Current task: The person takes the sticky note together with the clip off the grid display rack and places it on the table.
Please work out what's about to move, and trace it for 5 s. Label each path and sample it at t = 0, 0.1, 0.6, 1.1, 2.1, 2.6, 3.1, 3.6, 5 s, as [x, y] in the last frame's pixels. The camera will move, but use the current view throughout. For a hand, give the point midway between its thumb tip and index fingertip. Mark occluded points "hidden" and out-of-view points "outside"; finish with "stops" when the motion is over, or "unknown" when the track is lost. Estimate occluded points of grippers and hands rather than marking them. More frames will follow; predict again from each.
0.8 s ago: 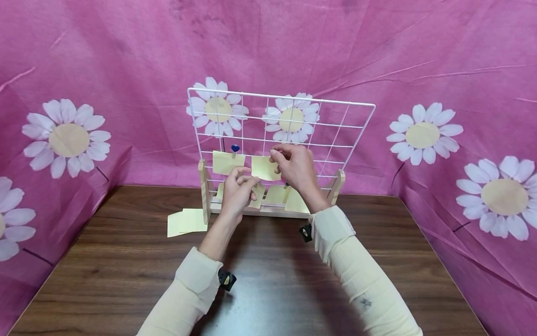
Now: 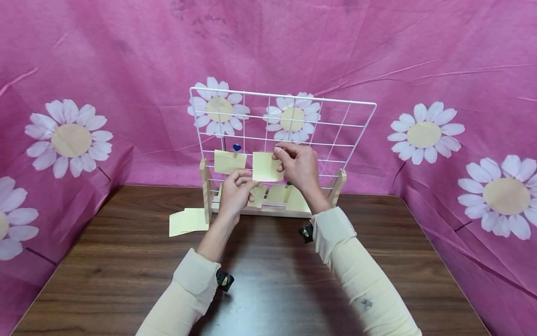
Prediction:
yellow sticky note: [267, 167] [266, 168] [264, 172] [258, 176] [249, 184] [242, 189] [232, 196] [221, 200] [192, 219]
green heart clip: [274, 156] [274, 157] [278, 160] [288, 164] [308, 179] [322, 189] [332, 197] [337, 203] [346, 222]
left hand: [260, 178] [260, 180] [254, 184] [249, 188] [237, 193] [229, 195] [218, 200] [208, 205] [180, 228]
right hand: [278, 147] [278, 148] [283, 151] [296, 156] [316, 173] [330, 180] [343, 189] [348, 199] [357, 223]

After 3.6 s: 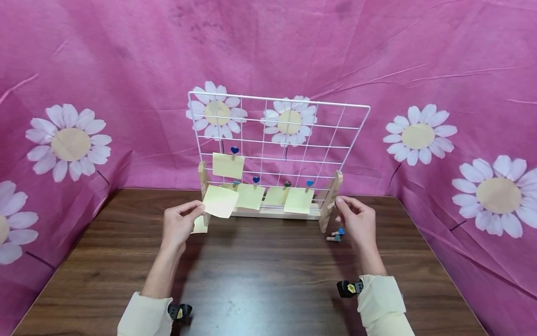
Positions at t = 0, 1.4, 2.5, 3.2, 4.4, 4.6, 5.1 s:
yellow sticky note: [220, 202] [192, 221] [185, 232] [183, 235] [179, 240] stops
green heart clip: [334, 203] [343, 223] [341, 231] [340, 231] [336, 234] stops
left hand: [206, 207] [178, 230] [173, 245] [174, 250] [182, 239] [187, 233] [196, 220]
right hand: [344, 199] [354, 224] [353, 234] [352, 236] [350, 231] [346, 229] [330, 220]

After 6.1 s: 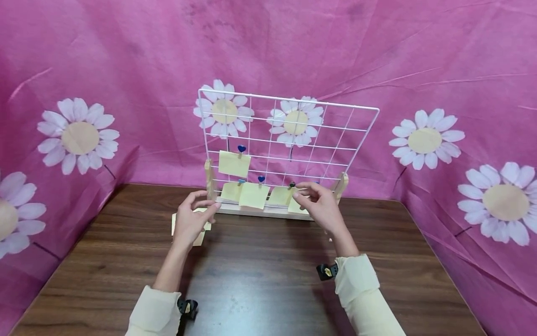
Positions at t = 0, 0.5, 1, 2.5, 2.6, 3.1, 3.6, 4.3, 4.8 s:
left hand: [217, 199] [221, 190] [225, 179] [232, 169] [232, 169] [230, 172] [226, 171] stops
right hand: [300, 192] [288, 184] [275, 171] [242, 147] [242, 147] [242, 149] stops

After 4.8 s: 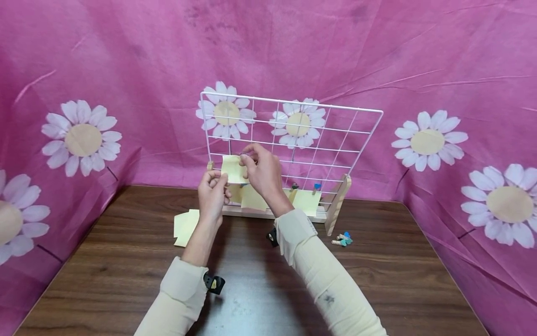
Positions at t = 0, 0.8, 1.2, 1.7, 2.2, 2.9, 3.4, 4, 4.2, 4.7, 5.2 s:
yellow sticky note: [235, 170] [240, 172] [241, 174] [238, 176] [237, 179] [235, 193] [230, 199] [221, 209] [220, 214] [217, 230] [216, 238]
dark blue heart clip: [243, 159] [253, 157] [262, 160] [270, 171] [290, 186] [311, 201] [322, 208] [330, 221] [333, 224] [339, 234] [341, 237]
left hand: [229, 175] [231, 180] [231, 181] [229, 183] [227, 185] [222, 200] [218, 206] [209, 216] [207, 220] [204, 235] [203, 243]
right hand: [246, 153] [257, 151] [267, 154] [277, 166] [297, 181] [319, 198] [330, 208] [339, 222] [343, 225] [349, 236] [352, 240]

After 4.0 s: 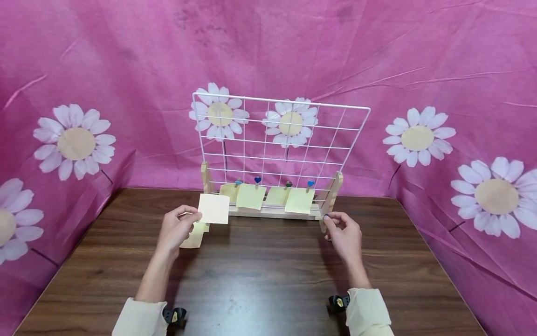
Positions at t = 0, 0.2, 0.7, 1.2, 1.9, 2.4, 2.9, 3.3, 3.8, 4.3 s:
yellow sticky note: [214, 208] [213, 213] [210, 228] [209, 236] stops
dark blue heart clip: [323, 217] [326, 221] [332, 231] stops
left hand: [203, 216] [202, 220] [200, 235] [198, 243] [198, 245] [197, 246] [199, 238] [211, 234] [239, 225] [264, 221]
right hand: [332, 218] [336, 222] [342, 232] [345, 237] [344, 240] [345, 240] [348, 236] [340, 225] [332, 206] [322, 193]

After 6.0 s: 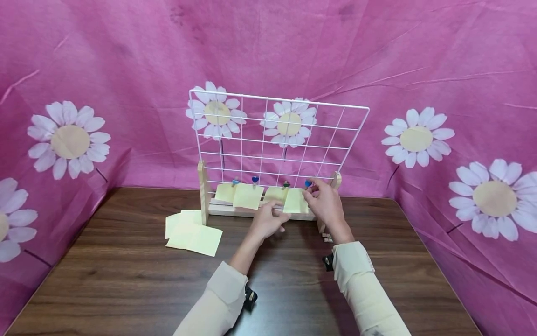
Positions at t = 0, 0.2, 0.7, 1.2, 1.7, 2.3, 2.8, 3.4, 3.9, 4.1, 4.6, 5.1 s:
yellow sticky note: [295, 201] [295, 201] [297, 200] [297, 201] [297, 201] [294, 203] [284, 205] [271, 205] [266, 204] [262, 205] [254, 205] [244, 208]
light blue heart clip: [307, 186] [308, 187] [308, 189] [308, 189] [309, 190] [308, 191] [309, 191] [309, 189] [310, 188] [311, 189] [311, 193] [315, 200]
left hand: [293, 212] [295, 211] [294, 211] [297, 209] [293, 209] [287, 211] [275, 213] [262, 213] [257, 211] [254, 212] [245, 213] [235, 214]
right hand: [312, 186] [312, 187] [312, 187] [312, 188] [313, 189] [314, 189] [315, 189] [314, 187] [319, 186] [321, 187] [323, 192] [328, 199]

